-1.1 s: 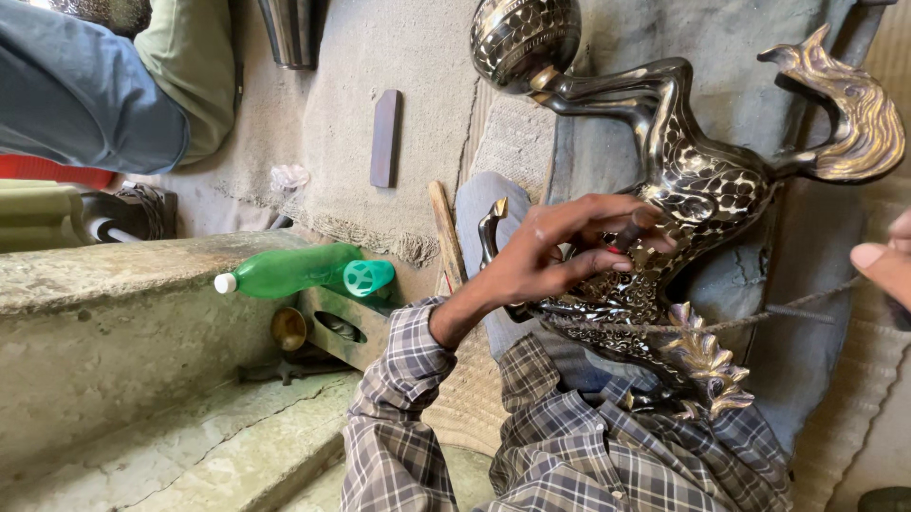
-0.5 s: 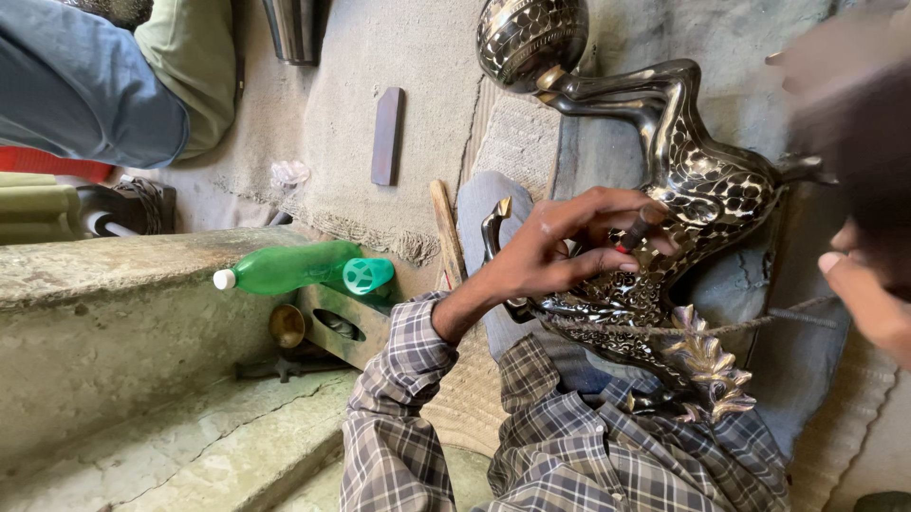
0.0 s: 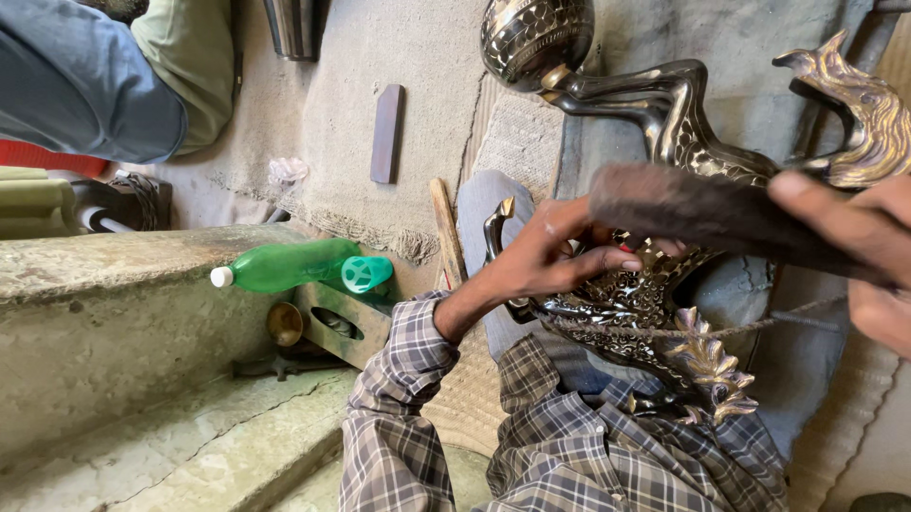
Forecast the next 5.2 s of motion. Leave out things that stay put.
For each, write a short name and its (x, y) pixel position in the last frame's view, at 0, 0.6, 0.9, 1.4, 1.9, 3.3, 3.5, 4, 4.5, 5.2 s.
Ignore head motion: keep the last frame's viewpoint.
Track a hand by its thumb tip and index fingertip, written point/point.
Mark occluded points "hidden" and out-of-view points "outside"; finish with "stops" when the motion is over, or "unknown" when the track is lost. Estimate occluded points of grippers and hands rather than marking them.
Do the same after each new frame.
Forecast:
small metal chisel with red band: (629, 243) (635, 242) (647, 235) (643, 240) (659, 213) (701, 252) (701, 251) (690, 251) (697, 252) (677, 251)
dark wooden mallet block: (740, 220) (758, 216) (835, 153) (775, 208) (898, 349) outside outside (819, 254) (896, 239) (801, 253)
left hand: (629, 263)/(657, 212) (633, 260)/(664, 207) (636, 263)/(668, 208) (632, 267)/(661, 212) (657, 245)/(696, 179) (675, 275)/(738, 232) (676, 272)/(738, 230) (674, 273)/(736, 231) (670, 272)/(728, 238) (660, 258)/(709, 229)
right hand: (823, 263)/(835, 182) (819, 250)/(838, 199) (820, 251)/(840, 214) (822, 248)/(840, 232) (828, 326)/(852, 332) (856, 365)/(863, 343) (838, 354)/(841, 332) (849, 329)/(849, 314) (847, 326)/(855, 297) (845, 312)/(859, 278)

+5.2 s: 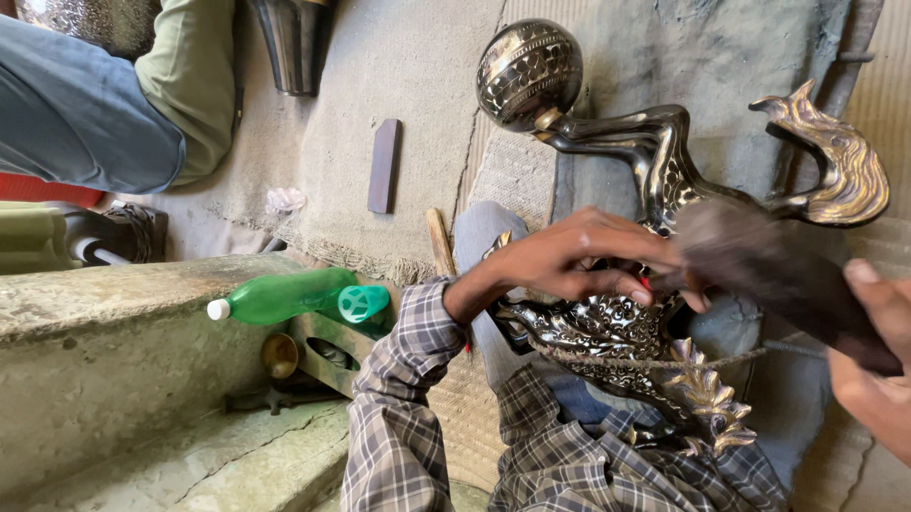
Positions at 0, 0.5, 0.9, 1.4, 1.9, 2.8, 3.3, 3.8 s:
small metal chisel with red band: (666, 282) (627, 253) (627, 264) (635, 257) (628, 269) (643, 261) (642, 264) (633, 234)
dark wooden mallet block: (786, 280) (868, 259) (778, 223) (753, 224) (719, 246) (774, 222) (754, 235) (778, 207)
left hand: (651, 288)/(695, 262) (623, 284)/(649, 229) (620, 290)/(646, 251) (623, 287)/(646, 234) (627, 292)/(652, 254) (629, 290)/(656, 248) (628, 296)/(651, 263) (628, 270)/(649, 209)
right hand: (831, 338)/(842, 304) (792, 269)/(811, 280) (833, 314)/(828, 278) (826, 299)/(832, 254) (818, 278)/(814, 198) (814, 279)/(806, 238) (817, 285)/(802, 222) (839, 275)/(833, 213)

